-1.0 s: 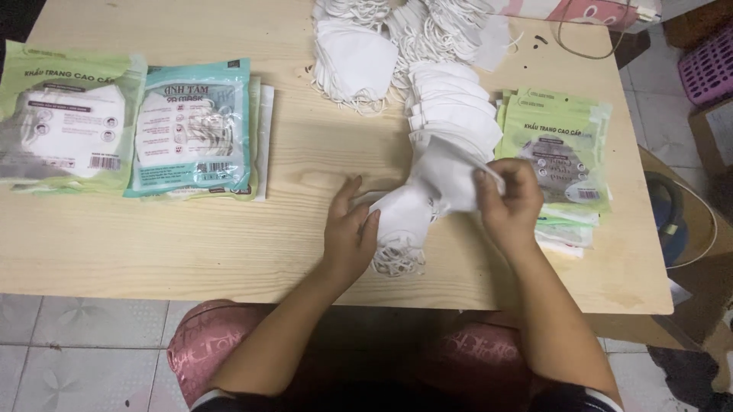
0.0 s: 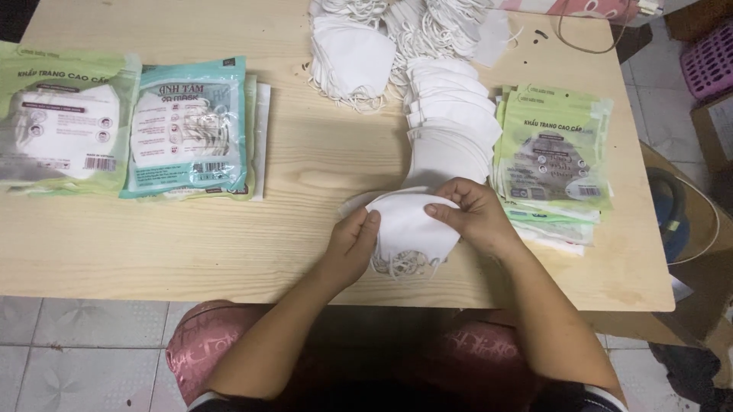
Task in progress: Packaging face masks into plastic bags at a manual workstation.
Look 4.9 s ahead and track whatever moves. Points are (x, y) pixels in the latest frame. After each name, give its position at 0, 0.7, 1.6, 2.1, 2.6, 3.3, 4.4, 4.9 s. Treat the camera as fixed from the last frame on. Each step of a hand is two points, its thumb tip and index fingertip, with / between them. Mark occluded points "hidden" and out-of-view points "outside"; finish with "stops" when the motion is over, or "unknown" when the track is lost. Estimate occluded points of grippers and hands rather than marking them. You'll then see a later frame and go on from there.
stack of white face masks: (403, 227) (403, 222) (400, 224) (398, 223) (384, 217) (397, 224) (391, 218) (386, 223)
white face mask: hidden hidden hidden (447, 169) (429, 207) (405, 224) (392, 215) hidden
white face mask: hidden hidden hidden hidden hidden (452, 168) (450, 185) (414, 228)
left hand: (368, 215)/(383, 231) (366, 205)/(387, 202) (353, 207)/(373, 206) (358, 205)/(376, 205) (359, 208)/(375, 201) (369, 211)/(384, 205) (360, 203)/(374, 196) (367, 207)/(381, 199)
right hand: (429, 209)/(435, 201) (455, 176)/(457, 172) (434, 201)/(421, 172) (465, 168)/(466, 145) (428, 196)/(432, 186) (409, 209)/(413, 212) (476, 172)/(484, 167) (427, 203)/(427, 199)

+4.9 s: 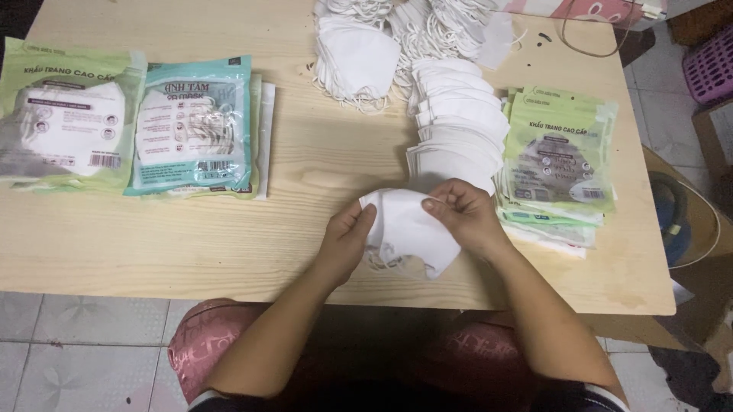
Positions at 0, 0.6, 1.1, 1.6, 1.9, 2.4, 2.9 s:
white face mask: (417, 229) (409, 233) (401, 222) (396, 218) hidden hidden hidden
white face mask: hidden (453, 169) (447, 174) (452, 181) (441, 209) (408, 229) (403, 227)
right hand: (430, 204)/(430, 200) (420, 208)/(421, 202) (445, 189)/(463, 156) (480, 175)/(484, 173) (453, 195)/(462, 182) (413, 214)/(419, 210) (420, 204)/(425, 201)

